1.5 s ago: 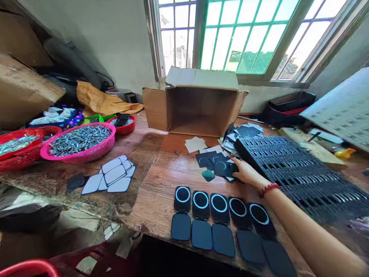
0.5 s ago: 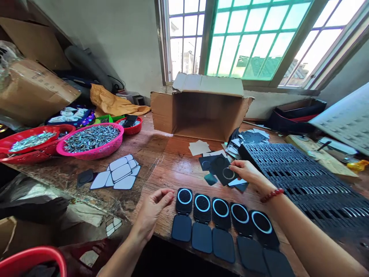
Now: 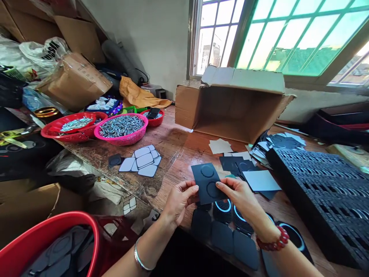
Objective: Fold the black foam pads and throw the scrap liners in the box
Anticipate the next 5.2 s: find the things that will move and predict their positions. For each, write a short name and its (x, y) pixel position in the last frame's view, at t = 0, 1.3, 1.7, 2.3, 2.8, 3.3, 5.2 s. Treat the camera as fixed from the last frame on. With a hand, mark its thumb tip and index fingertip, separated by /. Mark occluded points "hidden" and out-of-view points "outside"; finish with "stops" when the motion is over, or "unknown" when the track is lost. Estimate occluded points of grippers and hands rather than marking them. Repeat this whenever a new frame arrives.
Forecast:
dark sticker sheet with white liner: (208, 183) (186, 188) (195, 178) (187, 188) (177, 180) hidden (164, 156)
dark square pad with ring imprint: hidden (220, 156) (169, 197) (171, 207) (151, 184) hidden hidden
dark square pad with ring imprint: hidden hidden hidden (194, 202) (186, 200) (220, 188) (221, 209)
left hand: (202, 187)/(198, 187) (183, 186)/(182, 184) (190, 184)/(186, 183) (192, 185)/(190, 188) (175, 172)/(176, 171) unknown
right hand: (214, 182)/(213, 182) (227, 159)/(225, 164) (185, 205)/(174, 202) (206, 194)/(200, 193) (207, 214)/(197, 211) (226, 192)/(228, 184) (225, 206)/(225, 212)

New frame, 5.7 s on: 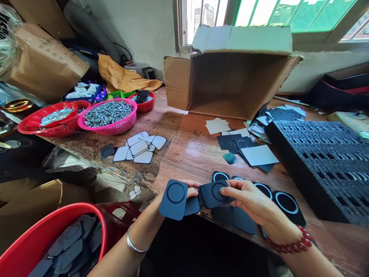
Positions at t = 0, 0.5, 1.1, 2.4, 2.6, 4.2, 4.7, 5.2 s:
dark square pad with ring imprint: (174, 199) (176, 200) (177, 200) (186, 208) (186, 207) (163, 213) hidden hidden
dark square pad with ring imprint: (216, 193) (216, 194) (216, 194) (213, 186) (214, 183) (199, 189) hidden hidden
black hinged folding pad: (199, 201) (201, 201) (201, 201) (204, 193) (205, 192) (193, 201) hidden hidden
left hand: (201, 194)/(206, 192) (201, 194)/(206, 188) (204, 194)/(208, 190) (209, 187)/(213, 183) (209, 186)/(213, 181) (187, 191)/(188, 198) unknown
right hand: (218, 189)/(220, 193) (218, 189)/(220, 194) (218, 190)/(222, 195) (230, 189)/(221, 181) (232, 186)/(225, 175) (224, 174)/(224, 191) (240, 171)/(240, 174) (205, 189)/(204, 192)

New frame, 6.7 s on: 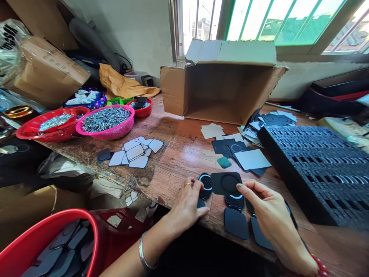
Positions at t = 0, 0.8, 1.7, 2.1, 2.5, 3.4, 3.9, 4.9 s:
dark square pad with ring imprint: (226, 183) (205, 194) (205, 197) (206, 197) (206, 197) (209, 197) (209, 199) (210, 207)
black hinged folding pad: (204, 196) (189, 204) (192, 207) (193, 207) (194, 206) (198, 208) (198, 209) (202, 226)
left hand: (206, 211)/(205, 190) (192, 200)/(199, 196) (194, 202)/(202, 197) (195, 202)/(202, 196) (197, 200)/(202, 195) (200, 200)/(208, 194) (201, 201)/(209, 195) (214, 220)/(214, 205)
right hand: (236, 185)/(237, 189) (210, 189)/(215, 194) (211, 192)/(219, 200) (211, 192)/(219, 199) (212, 191)/(219, 199) (219, 194)/(220, 200) (219, 195)/(221, 201) (209, 190)/(214, 202)

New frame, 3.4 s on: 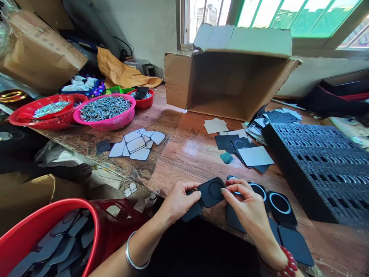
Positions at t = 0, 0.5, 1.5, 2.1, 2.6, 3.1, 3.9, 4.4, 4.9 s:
dark square pad with ring imprint: (212, 192) (212, 193) (213, 202) (197, 193) hidden hidden hidden hidden hidden
black hinged folding pad: (201, 202) (201, 203) (205, 220) (188, 208) hidden hidden hidden hidden hidden
dark sticker sheet with white liner: (255, 156) (255, 156) (255, 156) (255, 156) (254, 154) (254, 156) (209, 189) (197, 184) (200, 181)
dark square pad with ring imprint: hidden hidden hidden hidden hidden hidden hidden (212, 169) (170, 183)
left hand: (203, 194)/(211, 189) (204, 196)/(212, 189) (217, 215)/(218, 200) (190, 185)/(192, 198) unknown
right hand: (223, 188)/(224, 195) (223, 190)/(224, 196) (214, 185)/(218, 197) (204, 181)/(202, 191) (247, 162)/(249, 158) (261, 156)/(256, 160) (215, 173)/(212, 171) (219, 160)/(220, 169) (191, 191)/(181, 188)

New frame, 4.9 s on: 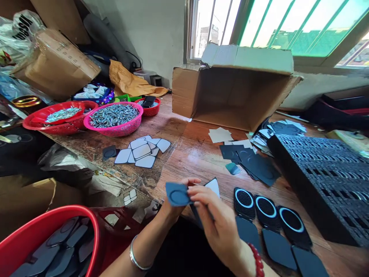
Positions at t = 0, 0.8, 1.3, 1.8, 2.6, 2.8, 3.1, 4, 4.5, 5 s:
black hinged folding pad: (246, 218) (246, 218) (246, 218) (249, 220) (201, 201) (202, 197) (203, 208) (209, 218) (210, 218) (212, 218)
dark sticker sheet with white liner: (209, 192) (207, 199) (166, 152) (155, 147) stops
dark square pad with ring imprint: (178, 194) (177, 208) (146, 165) (216, 240) (182, 205) (176, 200) (170, 202) (175, 208) stops
dark square pad with ring imprint: hidden hidden (239, 202) (266, 189) (240, 192) (235, 195) (229, 194) (222, 207) stops
left hand: (201, 190)/(198, 184) (210, 191)/(200, 183) (164, 151)/(155, 146) (241, 218)/(244, 206) (203, 202)/(204, 181) (206, 192)/(207, 187) (209, 213)/(214, 193) (213, 218)/(224, 202) (213, 218)/(224, 200) (214, 218)/(225, 203)
right hand: (201, 203)/(191, 200) (212, 199)/(206, 202) (256, 212)/(255, 211) (280, 193)/(294, 179) (248, 196)/(250, 203) (243, 194)/(240, 194) (237, 193)/(235, 194) (227, 203)/(224, 204) (227, 203)/(227, 206) (229, 202)/(227, 203)

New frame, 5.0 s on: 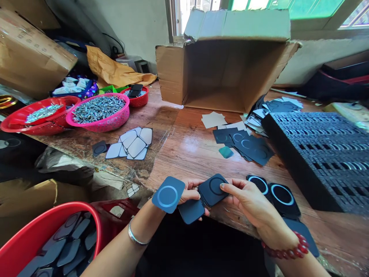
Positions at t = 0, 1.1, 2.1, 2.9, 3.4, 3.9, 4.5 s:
black hinged folding pad: (202, 201) (203, 202) (205, 198) (208, 192) (211, 194) (213, 195) (205, 206)
dark square pad with ring imprint: (168, 195) (168, 195) (174, 200) (180, 209) (179, 207) (179, 209) (174, 215)
dark square pad with ring imprint: (214, 189) (215, 190) (214, 186) (216, 180) (217, 181) (219, 182) (214, 192)
left hand: (204, 201)/(217, 185) (205, 201)/(218, 186) (212, 191)/(216, 179) (212, 185)/(216, 171) (215, 186)/(219, 174) (215, 188)/(219, 174) (217, 200)/(219, 191)
right hand: (218, 184)/(218, 185) (217, 185)/(219, 187) (223, 183)/(223, 189) (230, 178)/(231, 170) (231, 175)/(232, 179) (231, 175)/(234, 180) (213, 175)/(217, 191)

